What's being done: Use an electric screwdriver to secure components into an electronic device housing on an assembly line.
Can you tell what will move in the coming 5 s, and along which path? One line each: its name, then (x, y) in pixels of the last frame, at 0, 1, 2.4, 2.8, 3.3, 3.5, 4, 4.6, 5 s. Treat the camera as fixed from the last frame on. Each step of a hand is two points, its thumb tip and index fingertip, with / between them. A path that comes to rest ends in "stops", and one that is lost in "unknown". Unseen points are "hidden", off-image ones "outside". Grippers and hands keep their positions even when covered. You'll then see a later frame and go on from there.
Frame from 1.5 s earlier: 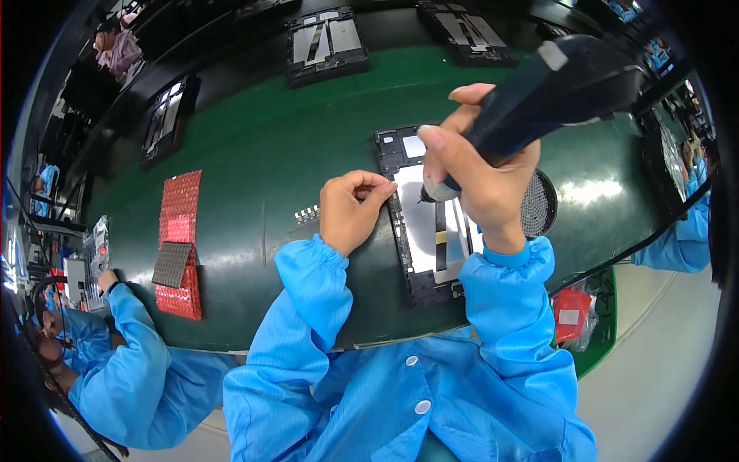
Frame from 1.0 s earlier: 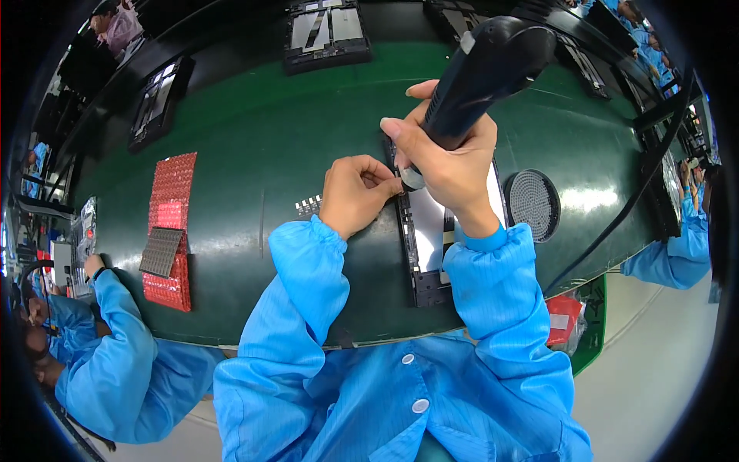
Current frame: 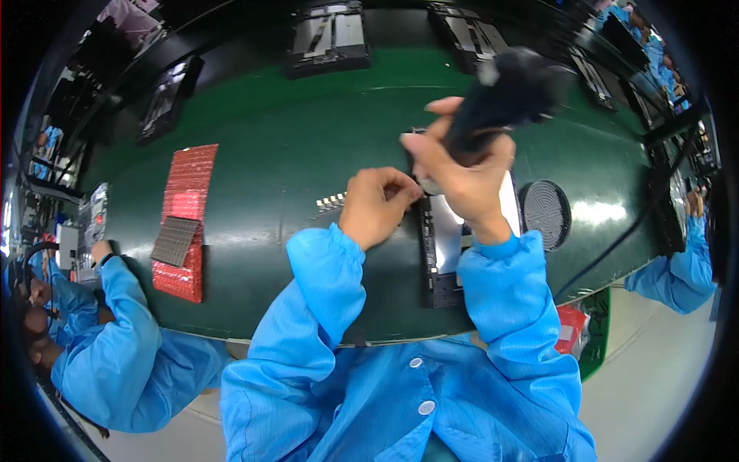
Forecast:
black electric screwdriver: (485, 113) (617, 164) (565, 119) (495, 88) (480, 89) (475, 94) (593, 139) (585, 174) (545, 172)
open tablet housing: (453, 229) (453, 229) (453, 229) (453, 229) (453, 229) (453, 229) (453, 229) (516, 103) (490, 42)
strip of small circuit boards: (330, 203) (344, 211) hidden (356, 192) (346, 178) (348, 180) (329, 186) stops
left hand: (413, 195)/(409, 192) (323, 223)/(315, 220) (382, 212)/(378, 209) (355, 179)/(357, 171) (342, 173)/(351, 165) (337, 177)/(346, 168) (384, 222)/(386, 194) (456, 159)/(472, 134) (464, 92)/(463, 76)
right hand: (416, 142)/(437, 107) (576, 150)/(591, 143) (473, 127)/(498, 97) (419, 111)/(439, 86) (406, 121)/(425, 97) (398, 132)/(416, 107) (533, 121)/(552, 102) (514, 172)/(537, 146) (535, 189)/(505, 153)

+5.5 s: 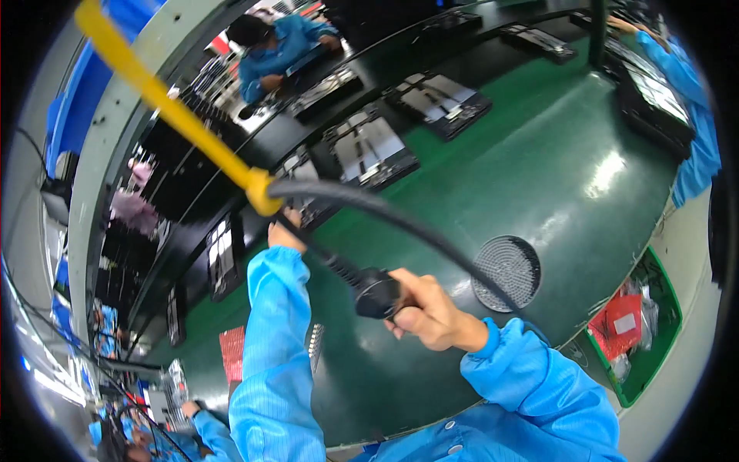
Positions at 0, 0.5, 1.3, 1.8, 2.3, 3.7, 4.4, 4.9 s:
black electric screwdriver: (381, 295) (356, 292) (523, 183) (509, 180) (513, 183) (332, 280) (324, 290) (526, 192)
open tablet housing: (300, 179) (275, 212) (424, 322) stops
strip of small circuit boards: (314, 344) (314, 344) (314, 344) (314, 344) (314, 344) (314, 344) (313, 338) (329, 349)
left hand: (294, 234)/(291, 217) (246, 251)/(237, 235) (448, 400)/(439, 380) (418, 379)/(418, 375) (370, 371)/(363, 370) (380, 312)/(378, 310) (329, 342)/(318, 336) (328, 363)/(316, 353)
right hand: (390, 322)/(374, 300) (375, 310)/(373, 310) (545, 183)/(494, 182) (526, 178)/(484, 177) (524, 187)/(486, 183) (336, 294)/(317, 275) (325, 321)/(316, 290) (563, 192)/(485, 174)

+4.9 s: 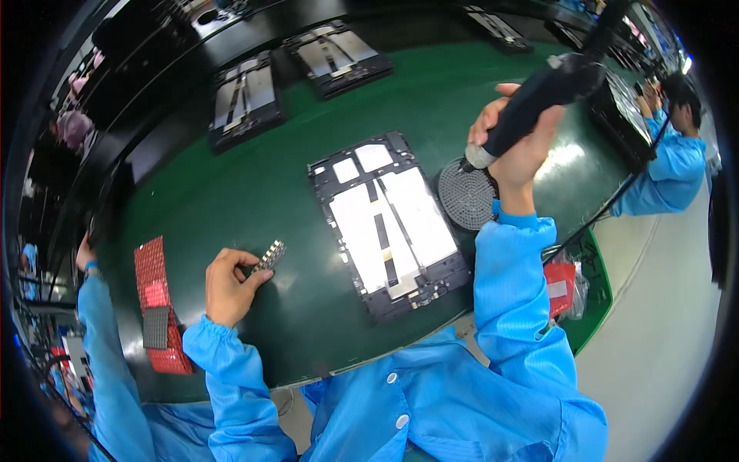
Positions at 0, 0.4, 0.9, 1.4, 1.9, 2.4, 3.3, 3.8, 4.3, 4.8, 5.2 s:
black electric screwdriver: (531, 106) (508, 99) (505, 105) (372, 112) (327, 115) (323, 117) (325, 123) (454, 149) (408, 180) (363, 176) (389, 155)
open tablet housing: (387, 228) (387, 228) (387, 228) (387, 228) (387, 228) (387, 228) (387, 228) (373, 166) (336, 36) (344, 58) (344, 58)
open tablet housing: (337, 58) (337, 58) (337, 58) (337, 58) (337, 58) (337, 58) (337, 58) (337, 58) (337, 58) (244, 94) (226, 104)
strip of small circuit boards: (269, 258) (276, 260) (286, 279) (297, 263) stops
left hand: (266, 277)/(253, 263) (272, 278)/(258, 267) (270, 293)/(256, 285) (283, 274)/(274, 270) (296, 286)/(294, 274) (282, 276)/(279, 271) (296, 293)/(302, 279) (361, 259)/(367, 223) (323, 104)/(324, 98) (218, 138)/(220, 108) (208, 120)/(208, 100)
right hand: (566, 113)/(495, 85) (528, 101)/(479, 88) (528, 104)/(478, 89) (420, 113)/(323, 108) (348, 107)/(295, 121) (339, 114)/(294, 127) (342, 123)/(295, 128) (493, 157)/(389, 146) (420, 197)/(356, 196) (386, 196)/(351, 190) (415, 166)/(376, 174)

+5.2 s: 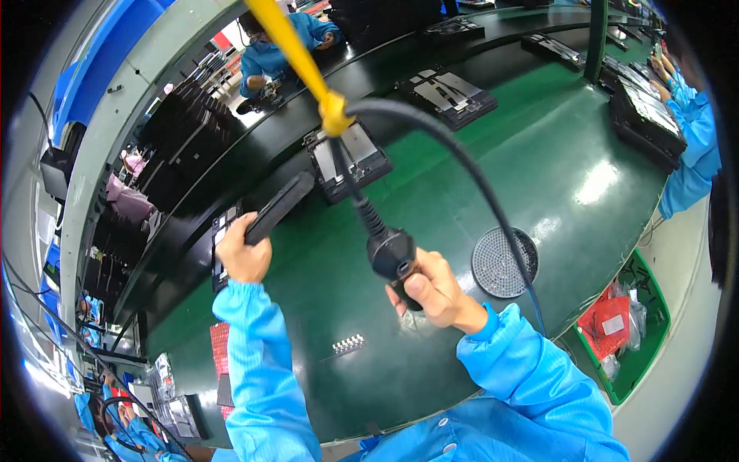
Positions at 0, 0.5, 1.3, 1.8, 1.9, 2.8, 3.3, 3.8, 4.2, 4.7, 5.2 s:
black electric screwdriver: (396, 263) (519, 178) (507, 173) (506, 174) (505, 174) (549, 174) (554, 189) (539, 186) (518, 185) (520, 190) (485, 218)
open tablet housing: (277, 208) (409, 306) (422, 301) stops
round perforated screw tray: (505, 262) (505, 262) (505, 262) (505, 262) (505, 262) (504, 261) (508, 278) (501, 279) stops
left hand: (263, 229)/(260, 213) (402, 382)/(408, 359) (379, 334)/(380, 324) (363, 331)/(360, 325) (359, 330)/(357, 324) (502, 303)/(516, 288) (505, 268)/(501, 260) (454, 300)/(452, 288) (373, 329)/(369, 324) (352, 325)/(355, 320) (373, 300)/(375, 298)
right hand: (410, 275)/(393, 275) (547, 175)/(486, 172) (524, 168)/(485, 166) (520, 171)/(483, 170) (518, 171)/(482, 169) (568, 177)/(522, 164) (582, 198)/(517, 180) (563, 189)/(508, 177) (535, 189)/(490, 182) (540, 195)/(494, 179) (535, 235)/(442, 201)

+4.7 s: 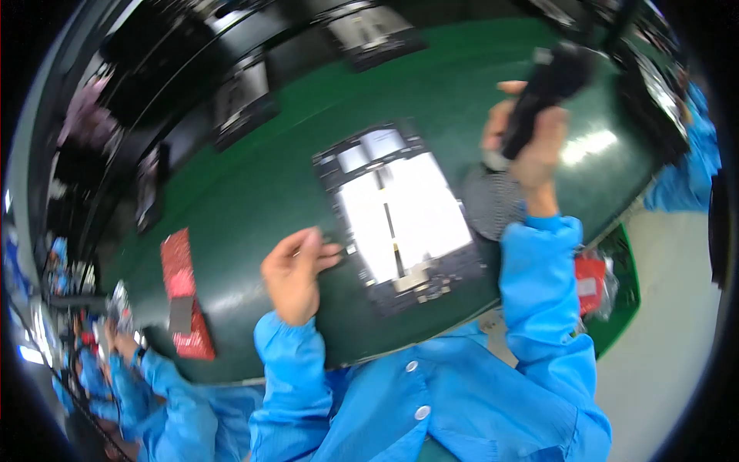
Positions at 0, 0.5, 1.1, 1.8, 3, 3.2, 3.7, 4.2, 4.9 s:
black electric screwdriver: (537, 102) (512, 107) (321, 124) (315, 123) (480, 91) (561, 118) (543, 102) (530, 100) (334, 86)
left hand: (312, 237)/(315, 231) (338, 207)/(341, 206) (346, 199)/(346, 201) (347, 201)/(345, 200) (288, 257)/(279, 241) (302, 271)/(290, 255) (297, 268)/(289, 265) (296, 278)/(289, 268) (306, 273)/(296, 273)
right hand: (564, 112)/(504, 84) (582, 140)/(450, 82) (352, 127)/(293, 125) (336, 130)/(292, 126) (393, 140)/(415, 77) (491, 123)/(512, 100) (482, 113)/(499, 94) (472, 115)/(491, 96) (277, 155)/(288, 113)

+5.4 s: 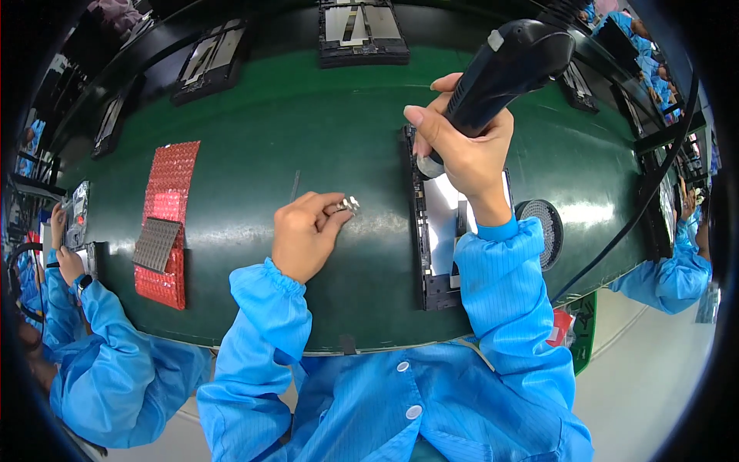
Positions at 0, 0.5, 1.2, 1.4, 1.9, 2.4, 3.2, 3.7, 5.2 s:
black electric screwdriver: (491, 90) (477, 94) (590, 163) (594, 178) (592, 189) (596, 196) (481, 169) (497, 157) (604, 164)
open tablet housing: (453, 222) (453, 222) (453, 222) (453, 222) (453, 222) (478, 209) (538, 31) stops
open tablet housing: (361, 32) (361, 32) (361, 32) (361, 32) (361, 32) (361, 32) (361, 32) (355, 6) (463, 223)
left hand: (345, 215)/(341, 203) (337, 211)/(338, 205) (358, 253)/(378, 249) (378, 276)/(390, 269) (363, 255)/(375, 245) (438, 296)/(450, 265) (263, 79)/(275, 50) (261, 61)/(267, 38) (406, 188)/(408, 175)
right hand: (410, 113)/(430, 88) (399, 126)/(417, 102) (515, 154)/(540, 123) (534, 169)/(559, 141) (536, 181)/(560, 154) (535, 188)/(561, 158) (469, 194)/(499, 147) (480, 179)/(508, 141) (564, 156)/(578, 149)

